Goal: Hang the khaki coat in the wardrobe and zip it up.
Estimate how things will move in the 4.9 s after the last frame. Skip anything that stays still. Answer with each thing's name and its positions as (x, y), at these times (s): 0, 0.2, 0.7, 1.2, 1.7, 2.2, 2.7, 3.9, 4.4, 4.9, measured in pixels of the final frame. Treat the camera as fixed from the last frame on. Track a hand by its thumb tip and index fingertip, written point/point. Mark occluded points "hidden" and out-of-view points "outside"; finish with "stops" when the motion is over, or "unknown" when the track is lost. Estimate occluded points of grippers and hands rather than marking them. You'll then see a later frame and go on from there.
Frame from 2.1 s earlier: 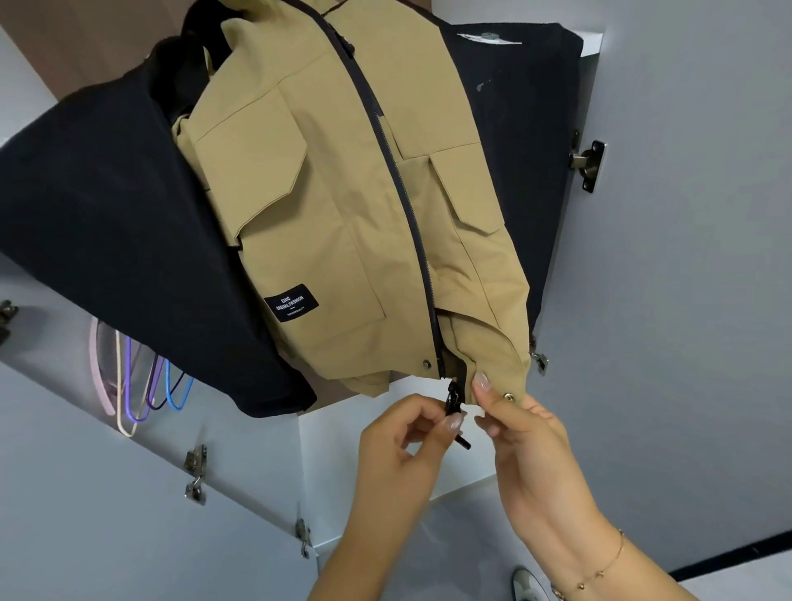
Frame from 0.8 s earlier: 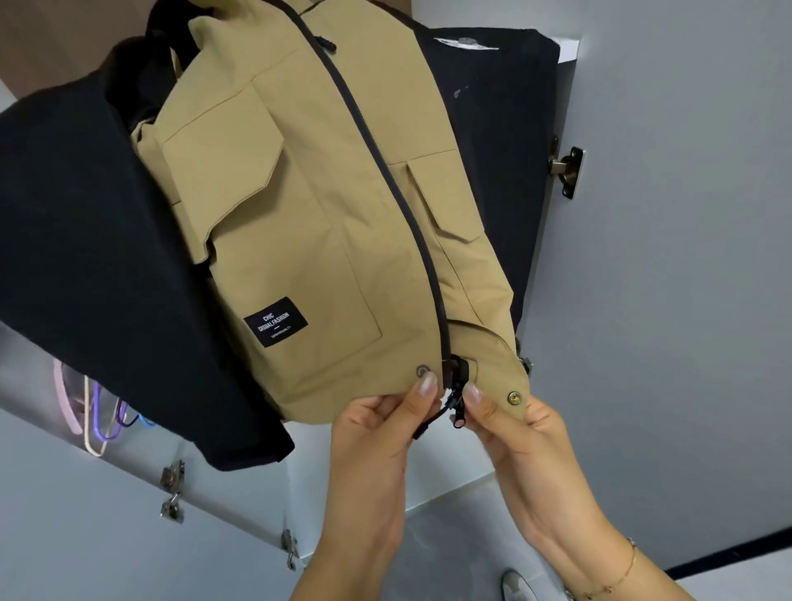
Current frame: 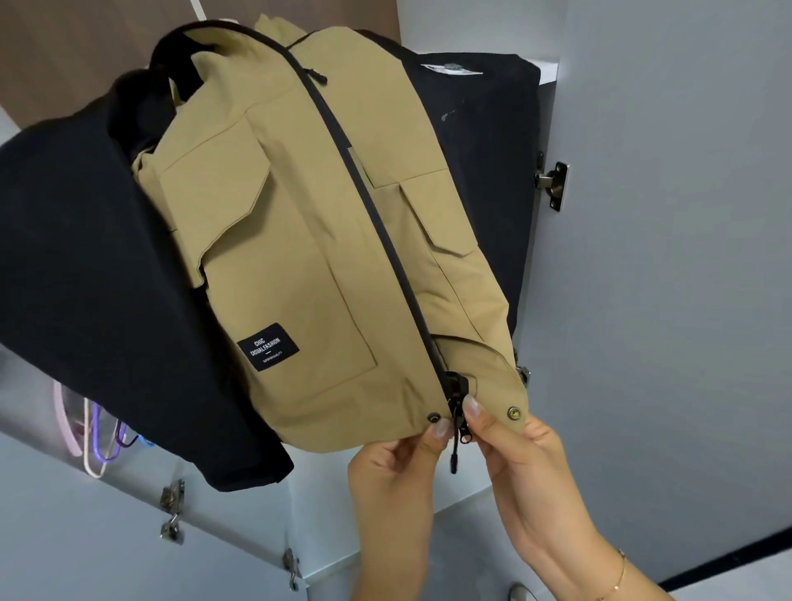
khaki coat with black sleeves: (328, 248) (326, 245) (318, 252) (316, 252) (321, 249) (331, 242) (334, 235) (356, 240) (348, 250) (394, 250)
left hand: (450, 424)/(447, 405) (433, 423)/(437, 413) (416, 428)/(426, 431) (404, 433)/(415, 442) (442, 415)/(454, 451) (455, 401)/(464, 412) (462, 399)/(475, 419) (488, 407)/(500, 413) (492, 416)/(492, 416) (520, 378)/(530, 396)
right hand: (467, 400)/(449, 389) (465, 401)/(439, 422) (445, 432)/(428, 468) (431, 465)/(422, 487) (451, 464)/(462, 520) (466, 471)/(476, 514) (493, 412)/(459, 442) (512, 427)/(498, 424) (528, 404)/(522, 428) (534, 443)/(519, 435)

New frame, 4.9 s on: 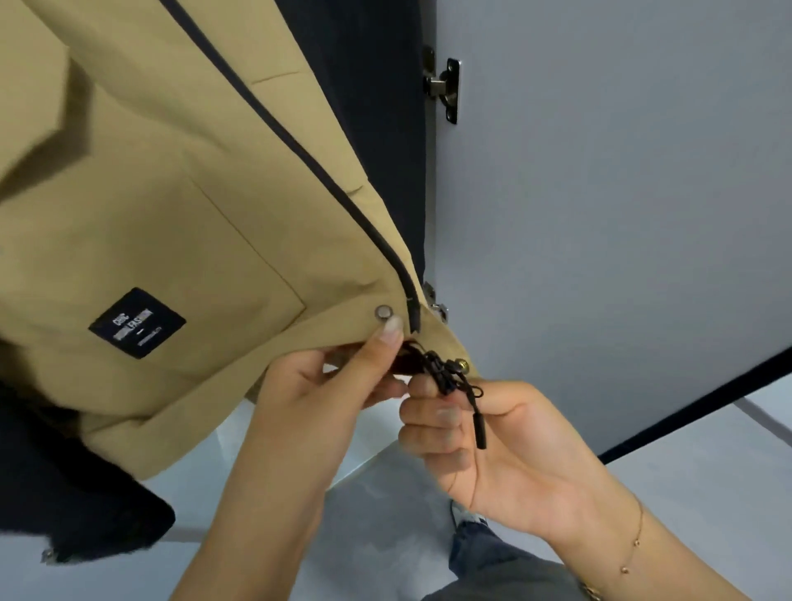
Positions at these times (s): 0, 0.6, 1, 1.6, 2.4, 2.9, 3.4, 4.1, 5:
khaki coat with black sleeves: (186, 161) (208, 165) (195, 152) (189, 156) (188, 133) (176, 151) (130, 184) (34, 194) (10, 192)
left hand: (398, 324)/(416, 343) (430, 312)/(430, 335) (401, 305)/(404, 338) (400, 328)/(402, 328) (387, 335)/(382, 356) (378, 377)/(361, 414) (313, 404)/(302, 461) (230, 300)/(211, 304) (138, 223)/(92, 194)
right hand: (420, 402)/(405, 393) (429, 353)/(415, 381) (417, 354)/(397, 364) (425, 314)/(377, 323) (410, 332)/(388, 328) (406, 335)/(410, 396) (300, 265)/(310, 285) (56, 189)/(148, 239) (35, 97)/(120, 83)

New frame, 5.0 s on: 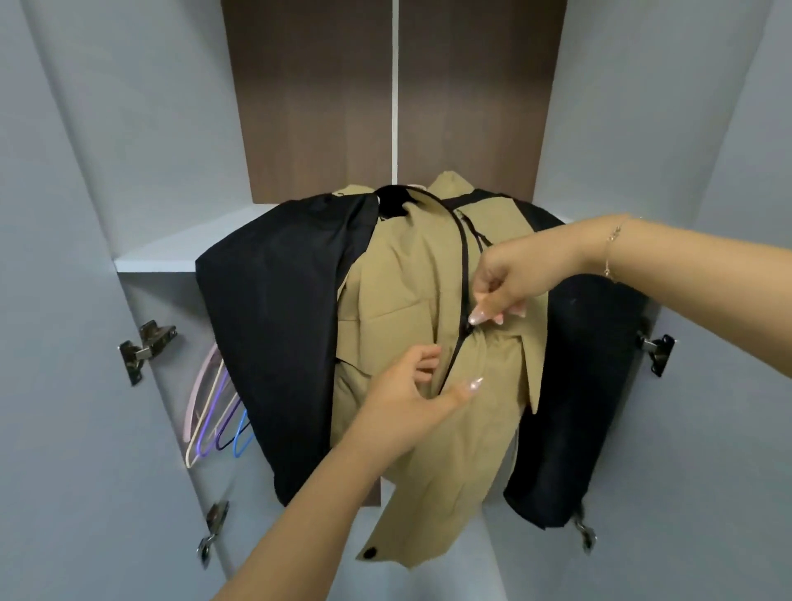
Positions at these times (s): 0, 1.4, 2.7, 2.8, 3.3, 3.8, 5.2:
khaki coat with black sleeves: (427, 341) (409, 341) (396, 339) (397, 337) (417, 335) (411, 346) (449, 338)
left hand: (476, 377)/(448, 350) (397, 391)/(403, 399) (396, 390)/(382, 435) (395, 391)/(378, 432) (424, 330)/(421, 376) (408, 290)/(399, 267) (494, 288)/(475, 306)
right hand: (464, 313)/(495, 316) (425, 180)/(462, 187) (389, 250)/(397, 269) (391, 251)/(396, 271) (397, 266)/(415, 279) (427, 257)/(432, 258) (528, 231)/(503, 247)

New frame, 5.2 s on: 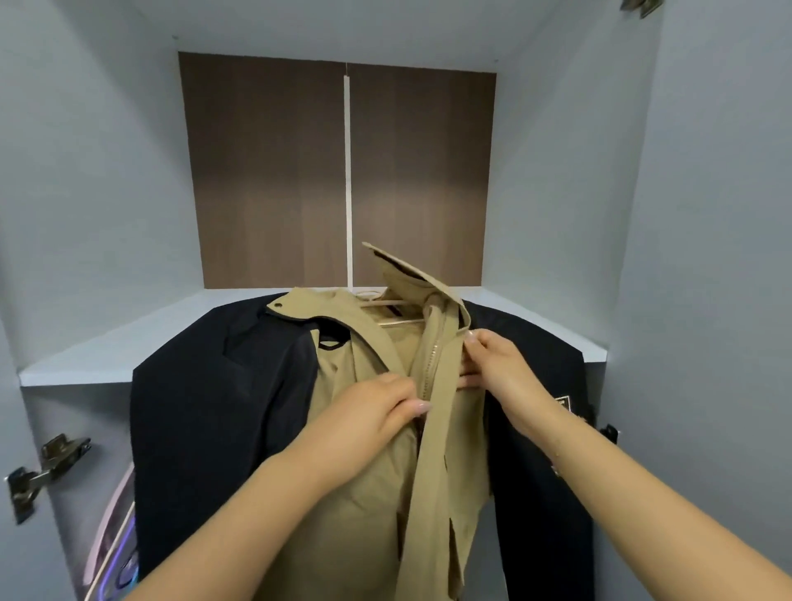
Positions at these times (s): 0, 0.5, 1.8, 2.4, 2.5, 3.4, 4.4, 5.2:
khaki coat with black sleeves: (390, 452) (395, 455) (396, 454) (389, 447) (387, 448) (381, 462) (401, 433) (388, 413)
left hand: (431, 399)/(414, 419) (438, 412)/(412, 435) (422, 421)/(398, 437) (407, 416)/(382, 427) (406, 416)/(376, 428) (400, 398)/(380, 419) (381, 269)/(365, 287) (340, 269)/(330, 289)
right hand: (465, 334)/(443, 348) (391, 489)/(447, 429) (408, 299)/(422, 317) (405, 319)/(404, 323) (415, 315)/(424, 323) (395, 452)/(405, 481) (407, 456)/(423, 453) (393, 358)/(400, 356)

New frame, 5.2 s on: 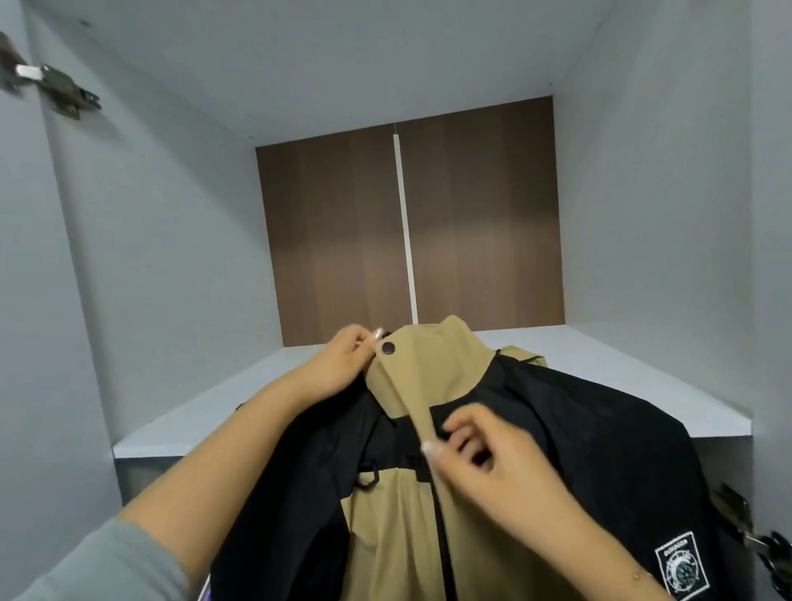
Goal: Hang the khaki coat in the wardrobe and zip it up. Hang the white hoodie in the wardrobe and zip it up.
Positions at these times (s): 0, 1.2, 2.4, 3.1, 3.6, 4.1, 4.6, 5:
khaki coat with black sleeves: (439, 502) outside outside outside outside stops
pale pink plastic hanger: hidden outside (654, 566) (599, 472) stops
white wire hanger: hidden (423, 584) (467, 527) (494, 500) outside stops
left hand: (380, 332)/(374, 353) outside (531, 534)/(526, 524) (463, 559)/(476, 555) outside unknown
right hand: (427, 444)/(442, 437) outside outside (630, 543)/(631, 542) outside unknown

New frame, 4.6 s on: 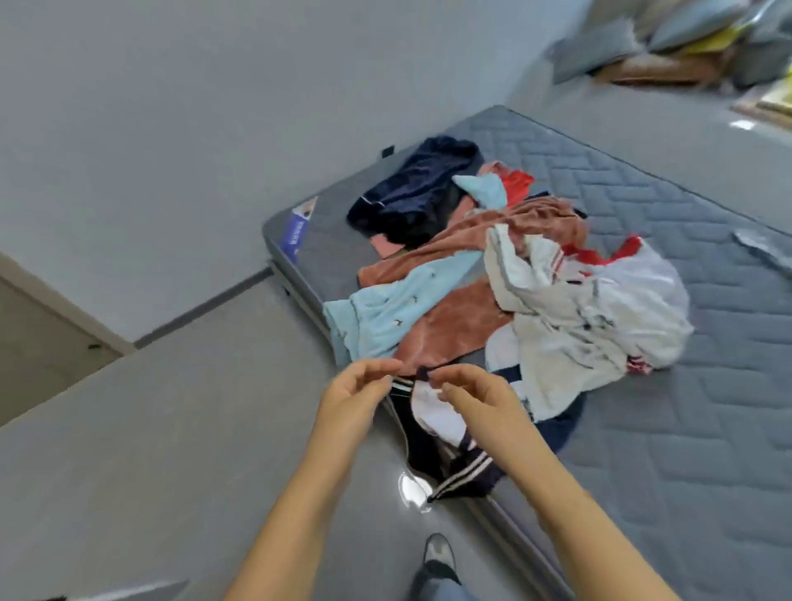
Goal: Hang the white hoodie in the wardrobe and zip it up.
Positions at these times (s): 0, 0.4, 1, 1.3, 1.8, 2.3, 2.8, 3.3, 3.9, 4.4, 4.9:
white hoodie: (563, 322) (563, 322) (589, 324) (580, 334) (606, 341) (604, 357) (545, 294) (352, 334) outside outside hidden
left hand: (398, 379)/(412, 364) (552, 343)/(567, 336) (613, 297)/(601, 269) (597, 303)/(589, 297) (644, 359)/(643, 358) (550, 400)/(557, 389) (457, 358)/(445, 312) (174, 352)/(184, 329) unknown
right hand: (450, 385)/(435, 377) (629, 376)/(618, 364) (644, 361)/(635, 354) (647, 374)/(639, 369) (632, 329)/(624, 338) (706, 318)/(659, 322) (666, 130)/(636, 151) (422, 152)/(413, 177) outside unknown

